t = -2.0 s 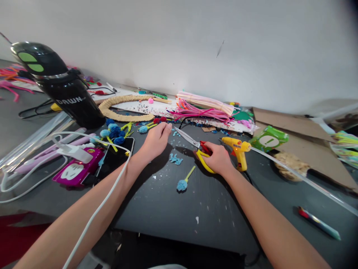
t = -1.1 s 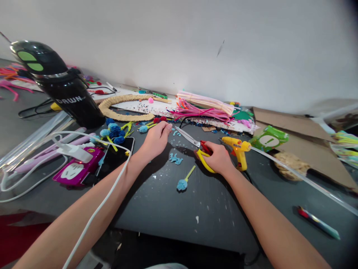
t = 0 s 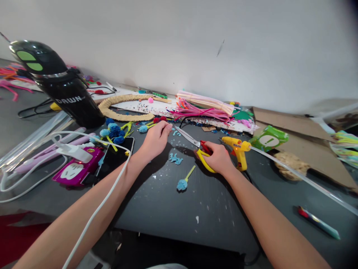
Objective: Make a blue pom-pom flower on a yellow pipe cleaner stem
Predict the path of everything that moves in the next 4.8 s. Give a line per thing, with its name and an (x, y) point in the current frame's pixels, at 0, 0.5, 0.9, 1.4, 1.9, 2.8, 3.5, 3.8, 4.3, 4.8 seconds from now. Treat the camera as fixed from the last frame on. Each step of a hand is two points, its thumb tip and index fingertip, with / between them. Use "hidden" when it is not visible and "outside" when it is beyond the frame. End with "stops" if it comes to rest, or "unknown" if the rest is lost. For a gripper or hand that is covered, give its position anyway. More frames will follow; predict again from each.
small light blue pipe cleaner piece: (172, 128) (172, 128) (170, 125) (171, 126) (171, 126) (181, 148) hidden hidden hidden hidden
left hand: (171, 126)/(168, 134) (172, 126)/(168, 135) (171, 125)/(165, 136) (172, 125)/(166, 136) (172, 125)/(167, 136) (181, 144)/(169, 151) (167, 138)/(173, 137) (169, 137)/(172, 136) (169, 133)/(169, 134) (172, 134)/(175, 130)

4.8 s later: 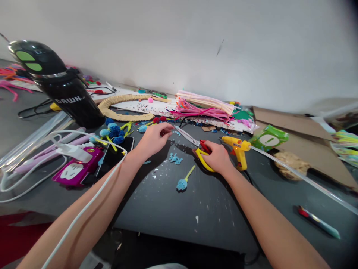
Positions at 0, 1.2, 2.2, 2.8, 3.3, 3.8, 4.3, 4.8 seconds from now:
left hand: (172, 134)/(174, 130) (171, 127)/(170, 132) (172, 128)/(171, 133) (173, 127)/(171, 133) (173, 127)/(171, 134) (172, 127)/(170, 133) (173, 128)/(171, 133) (172, 127)/(169, 136)

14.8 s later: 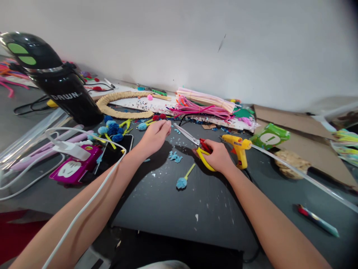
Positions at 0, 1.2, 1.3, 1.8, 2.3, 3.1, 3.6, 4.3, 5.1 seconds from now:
small light blue pipe cleaner piece: hidden hidden hidden (169, 134) (170, 133) (172, 124) stops
left hand: (172, 122)/(166, 134) (174, 136)/(179, 134) (173, 136)/(178, 134) (165, 134)/(167, 134) (168, 131)/(167, 133) (170, 126)/(172, 126) (169, 122)/(168, 129) stops

